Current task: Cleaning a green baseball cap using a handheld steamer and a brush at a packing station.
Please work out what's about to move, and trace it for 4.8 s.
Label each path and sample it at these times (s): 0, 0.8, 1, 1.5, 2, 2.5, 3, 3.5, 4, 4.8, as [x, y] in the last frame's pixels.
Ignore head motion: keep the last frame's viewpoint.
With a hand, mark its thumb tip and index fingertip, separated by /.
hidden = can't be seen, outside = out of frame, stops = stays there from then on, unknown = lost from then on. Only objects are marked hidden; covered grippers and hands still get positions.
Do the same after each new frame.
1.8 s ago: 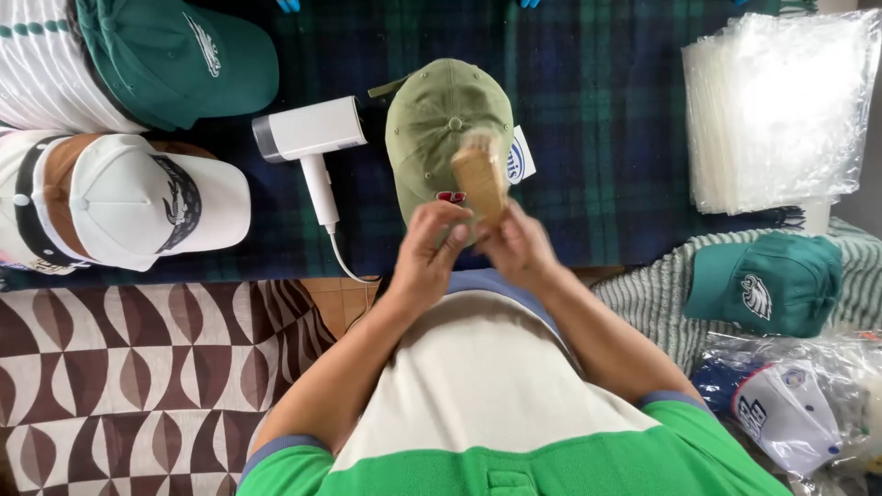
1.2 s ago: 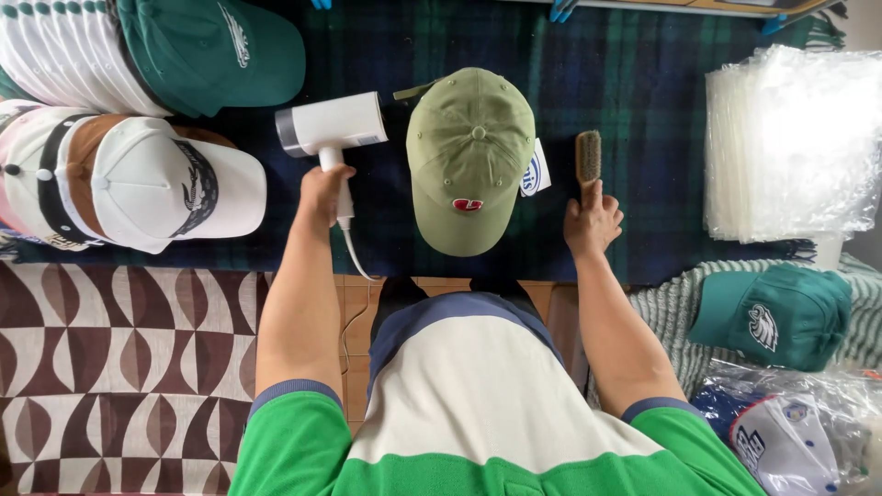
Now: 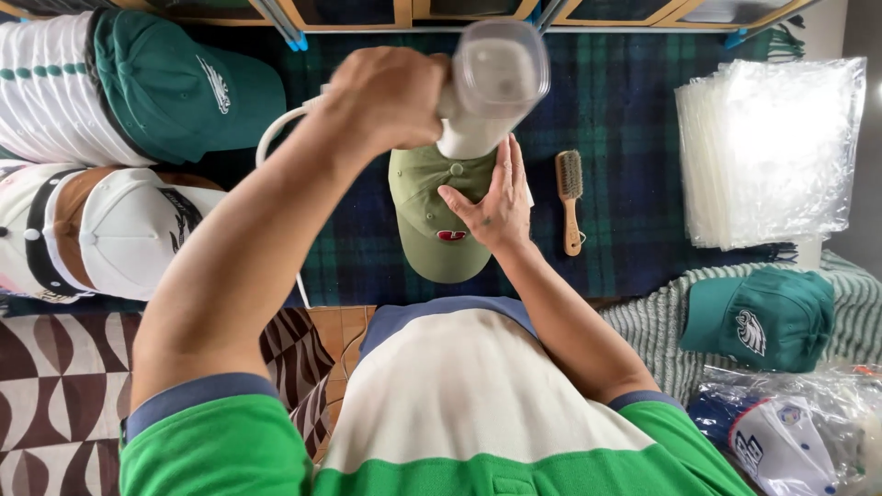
white handheld steamer: [489, 94] [524, 98] [499, 97] [506, 100] [474, 44] [471, 103] [424, 65] [400, 41] [348, 86] [474, 79]
left hand: [421, 131]/[438, 95] [458, 109]/[468, 95] [431, 116]/[444, 102] [447, 119]/[451, 102] [430, 89]/[429, 71] [418, 134]/[415, 116] [384, 105]/[375, 90] [374, 92]/[373, 75] [340, 136]/[328, 127] [416, 128]/[413, 111]
right hand: [443, 191]/[508, 137] [450, 190]/[506, 138] [451, 193]/[511, 139] [451, 193]/[510, 141] [451, 191]/[513, 139] [452, 193]/[511, 138] [453, 193]/[514, 141] [447, 171]/[488, 114] [447, 174]/[491, 112] [441, 171]/[487, 127]

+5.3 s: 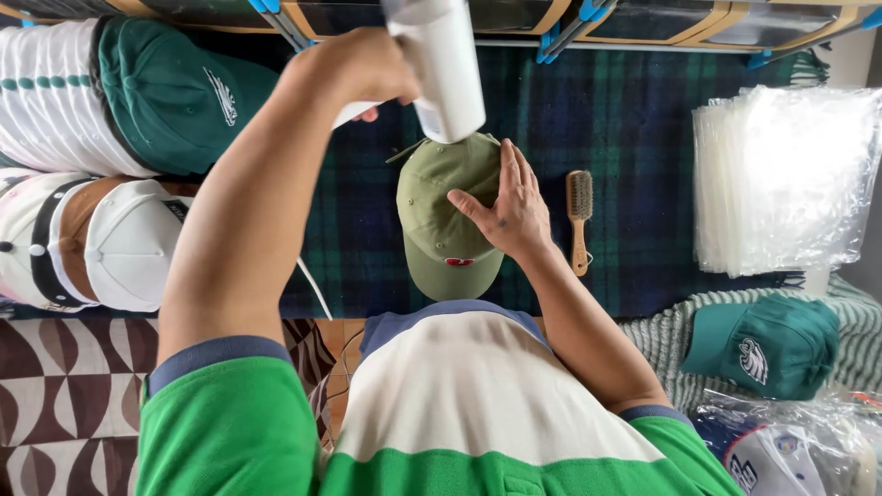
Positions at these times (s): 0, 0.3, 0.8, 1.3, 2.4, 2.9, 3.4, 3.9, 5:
white handheld steamer: [440, 63] [343, 103] [418, 142] [453, 133] [342, 223] [342, 221] [334, 209] [403, 154] [464, 133]
left hand: [406, 99]/[396, 95] [324, 159]/[320, 146] [383, 189]/[371, 182] [403, 182]/[390, 169] [358, 259]/[354, 254] [358, 257]/[352, 252] [349, 250]/[342, 253] [385, 209]/[361, 183] [415, 176]/[404, 155]
right hand: [453, 192]/[508, 140] [477, 148]/[481, 122] [465, 125]/[462, 150] [461, 129]/[462, 140] [457, 154]/[460, 122] [462, 153]/[461, 121] [475, 146]/[472, 124] [472, 141]/[473, 118] [498, 139]/[483, 142]

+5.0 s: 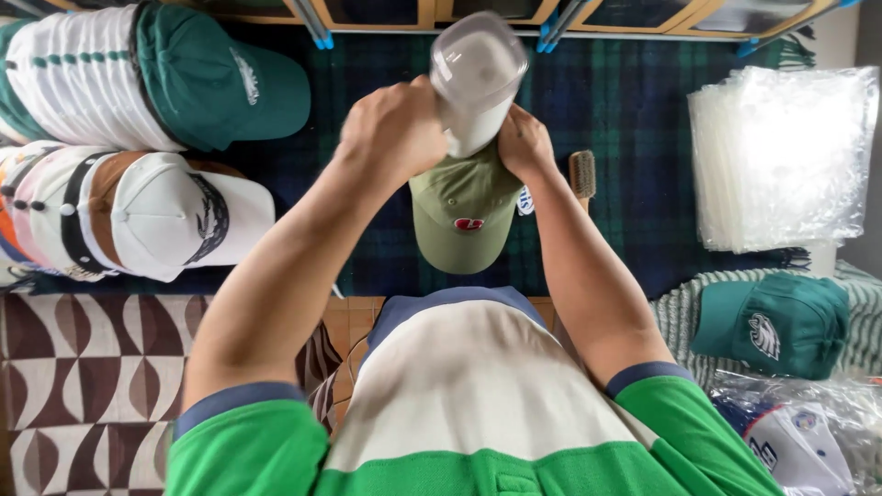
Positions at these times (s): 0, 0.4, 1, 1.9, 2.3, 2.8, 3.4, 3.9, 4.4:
white handheld steamer: [475, 85] [417, 134] [387, 160] [350, 130] [373, 183] [602, 157] [535, 96] [526, 55] [590, 161]
left hand: [430, 126]/[419, 110] [384, 181]/[371, 164] [379, 203]/[354, 167] [350, 168]/[349, 168] [399, 246]/[401, 222] [477, 115]/[477, 95] [459, 94]/[465, 100] [477, 148]/[454, 112] [460, 144]/[441, 110]
right hand: [506, 107]/[491, 116] [495, 102]/[486, 99] [494, 103]/[490, 98] [503, 97]/[494, 98] [406, 277]/[406, 214] [596, 199]/[598, 170] [540, 150]/[553, 122] [550, 62]/[560, 66] [593, 188]/[587, 193]

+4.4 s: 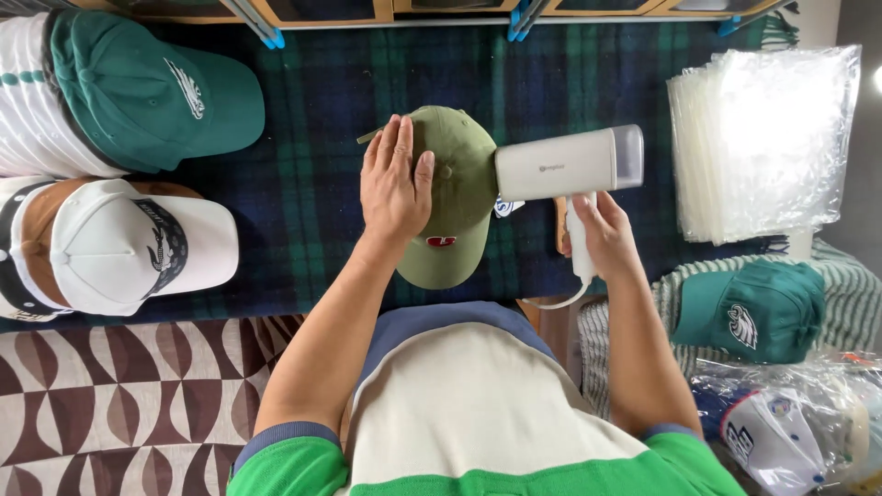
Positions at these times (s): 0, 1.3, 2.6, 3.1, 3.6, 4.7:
white handheld steamer: [569, 165] [563, 189] [548, 143] [534, 214] [529, 199] [514, 243]
left hand: [430, 155]/[408, 119] [419, 96]/[417, 107] [424, 118]/[423, 95] [423, 110]/[426, 98] [436, 110]/[435, 91] [437, 109]/[434, 93]
right hand: [574, 195]/[568, 197] [568, 213]/[555, 220] [557, 160]/[550, 177] [526, 258]/[547, 248] [516, 248]/[539, 219] [508, 279]/[514, 278]

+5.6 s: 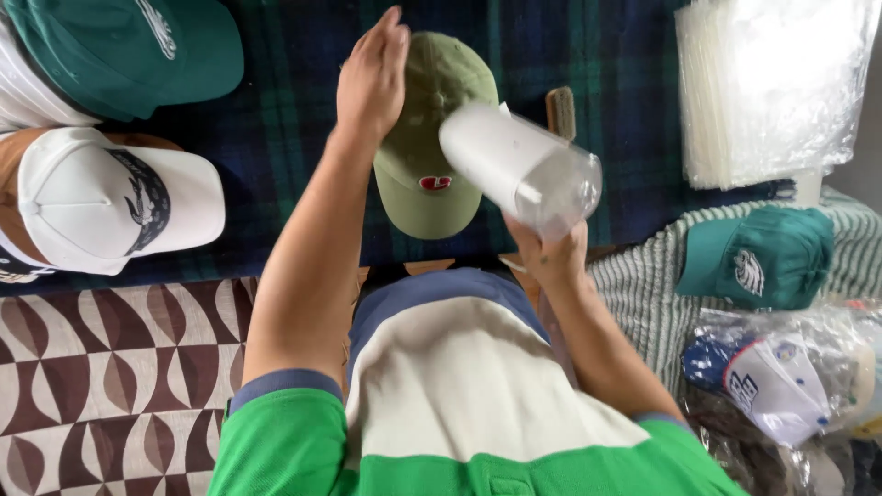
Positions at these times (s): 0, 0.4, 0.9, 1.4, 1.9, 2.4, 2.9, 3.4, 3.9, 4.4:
white handheld steamer: [521, 165] [560, 112] [553, 197] [564, 89] [576, 173] [367, 203] [443, 172] [465, 164] [377, 231] [383, 227]
left hand: [398, 35]/[396, 10] [375, 181]/[392, 194] [377, 181]/[389, 197] [377, 180]/[388, 196] [532, 275]/[521, 218] [381, 251]/[363, 211] [437, 218]/[403, 193] [453, 210]/[412, 190] [397, 244]/[371, 200] [398, 252]/[370, 212]
right hand: [511, 216]/[544, 188] [543, 155]/[552, 202] [540, 226]/[527, 243] [569, 112]/[564, 129] [516, 248]/[522, 226] [432, 74]/[428, 53] [432, 55]/[428, 33] stops

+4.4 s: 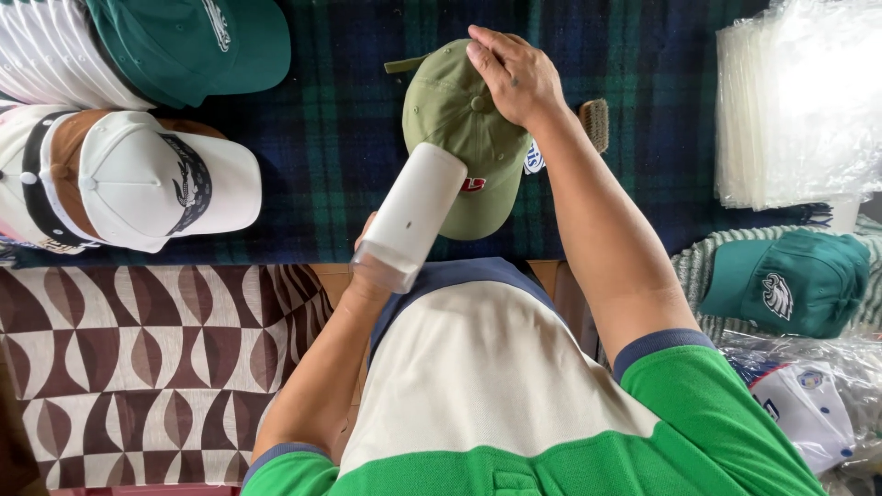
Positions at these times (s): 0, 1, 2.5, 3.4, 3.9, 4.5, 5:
white handheld steamer: [411, 216] [394, 198] [342, 129] [453, 25] outside [411, 56] outside
left hand: [424, 241]/[398, 202] [400, 220]/[382, 193] [354, 164]/[353, 164] [431, 85]/[392, 60] [391, 19]/[368, 19] [406, 114]/[369, 93] [442, 43]/[424, 29]
right hand: [474, 47]/[472, 28] [474, 42]/[471, 26] [478, 34]/[477, 31] [509, 39]/[505, 37] [519, 48]/[504, 43] [513, 41]/[503, 38] [526, 55]/[511, 84]

